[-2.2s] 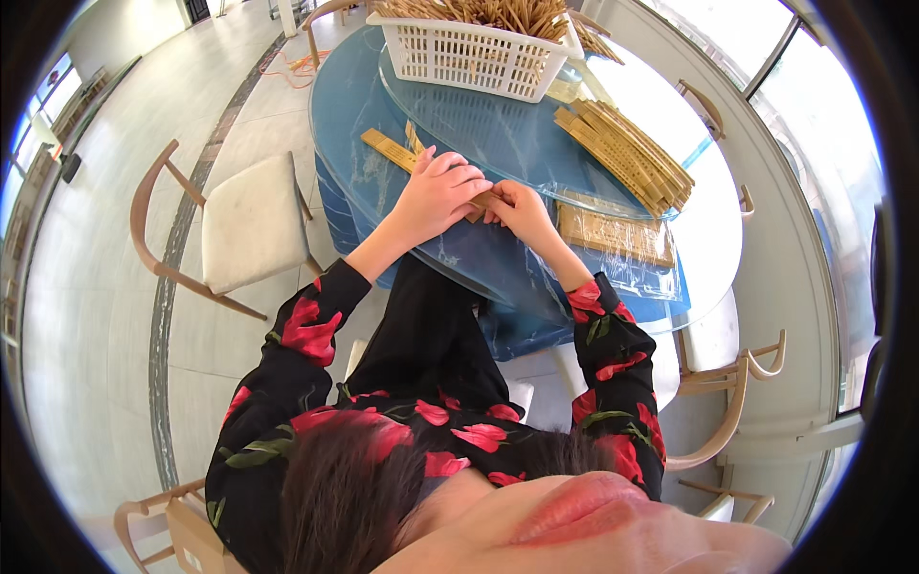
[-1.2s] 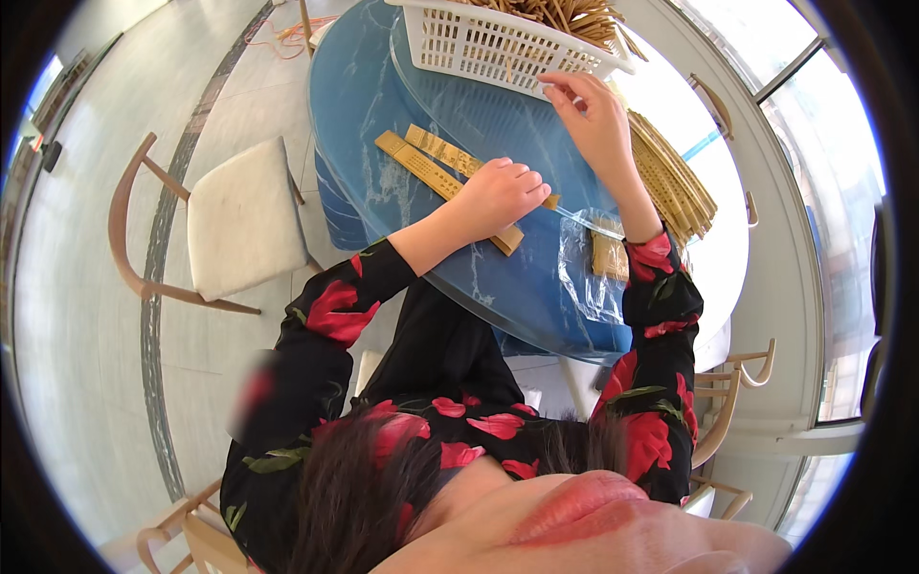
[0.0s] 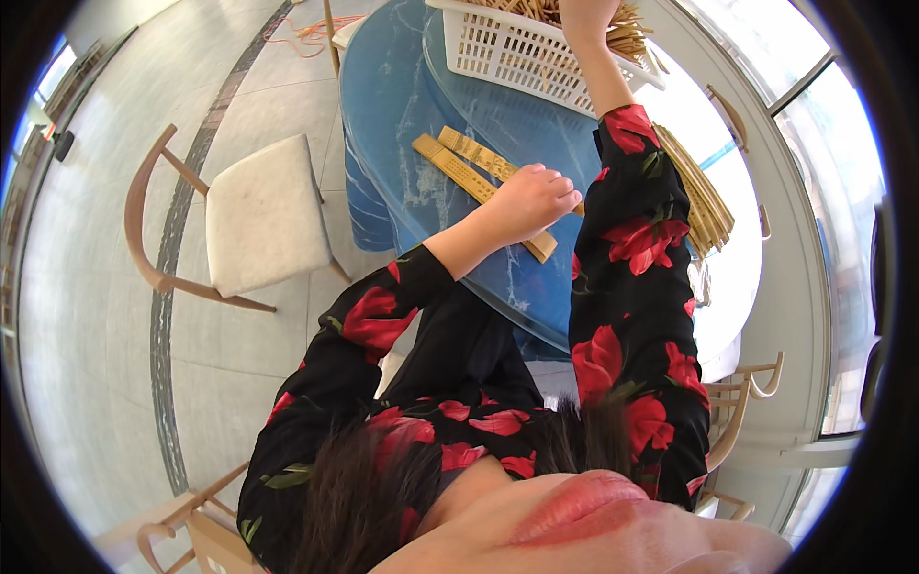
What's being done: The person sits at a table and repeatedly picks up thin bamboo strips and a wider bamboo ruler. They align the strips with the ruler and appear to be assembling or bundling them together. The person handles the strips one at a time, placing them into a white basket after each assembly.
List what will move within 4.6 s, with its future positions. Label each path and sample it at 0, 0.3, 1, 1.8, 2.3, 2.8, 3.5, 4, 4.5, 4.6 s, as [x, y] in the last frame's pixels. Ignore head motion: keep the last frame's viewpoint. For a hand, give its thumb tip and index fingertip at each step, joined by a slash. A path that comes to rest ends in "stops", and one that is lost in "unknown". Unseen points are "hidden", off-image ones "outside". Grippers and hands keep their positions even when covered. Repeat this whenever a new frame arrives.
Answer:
pair of bamboo chopsticks: hidden [645, 65] [655, 174] [650, 226] [646, 229] [623, 222] [608, 216] [622, 214] [647, 234] [646, 235]
left hand: [561, 209]/[569, 202] [563, 207]/[575, 198] [562, 194]/[572, 182] [551, 197]/[560, 180] [553, 201]/[556, 176] [563, 215]/[565, 198] [561, 217]/[566, 201] [558, 210]/[560, 192] stops
right hand: outside [744, 19]/[726, 8] [684, 101]/[655, 114] [599, 213]/[603, 194] [601, 210]/[608, 191] [581, 208]/[581, 205] [567, 208]/[582, 214] [583, 197]/[593, 200] [601, 217]/[606, 203] [599, 219]/[604, 205]

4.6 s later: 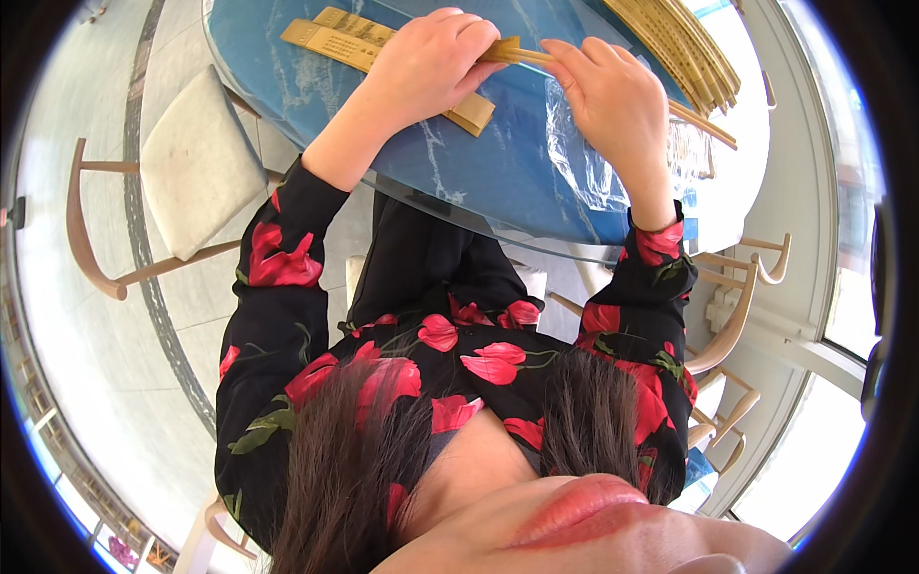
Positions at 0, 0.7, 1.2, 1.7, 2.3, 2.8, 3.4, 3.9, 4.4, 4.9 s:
printed tan paper chopstick sleeve: [411, 42] [412, 34] [421, 33] outside outside outside [349, 54] outside outside outside
pair of bamboo chopsticks: [622, 86] [608, 92] [587, 105] [575, 98] [573, 55] [535, 42] [368, 45] [434, 50] [415, 44] [468, 36]
left hand: [496, 64]/[488, 41] [487, 50]/[489, 47] [488, 41]/[495, 14] outside outside outside outside outside outside [453, 7]/[508, 21]
right hand: [548, 67]/[554, 48] [523, 75]/[528, 50] [522, 78]/[504, 49] [533, 56]/[526, 21] [551, 28]/outside [513, 44]/[518, 29] [470, 112]/[478, 141] [471, 94]/[468, 122] [461, 107]/[455, 135] [474, 96]/[486, 111]

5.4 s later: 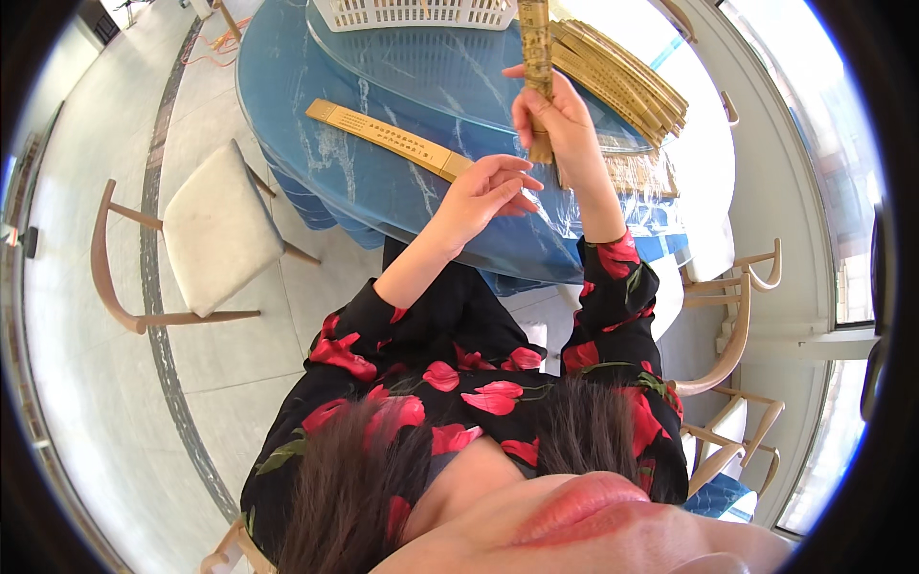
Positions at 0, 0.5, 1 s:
printed tan paper chopstick sleeve: [537, 60] [612, 71] [619, 81]
left hand: [520, 178]/[530, 166] [372, 84]/[354, 37] outside
right hand: [525, 92]/[507, 75] [611, 89]/[620, 67] [583, 94]/[586, 72]

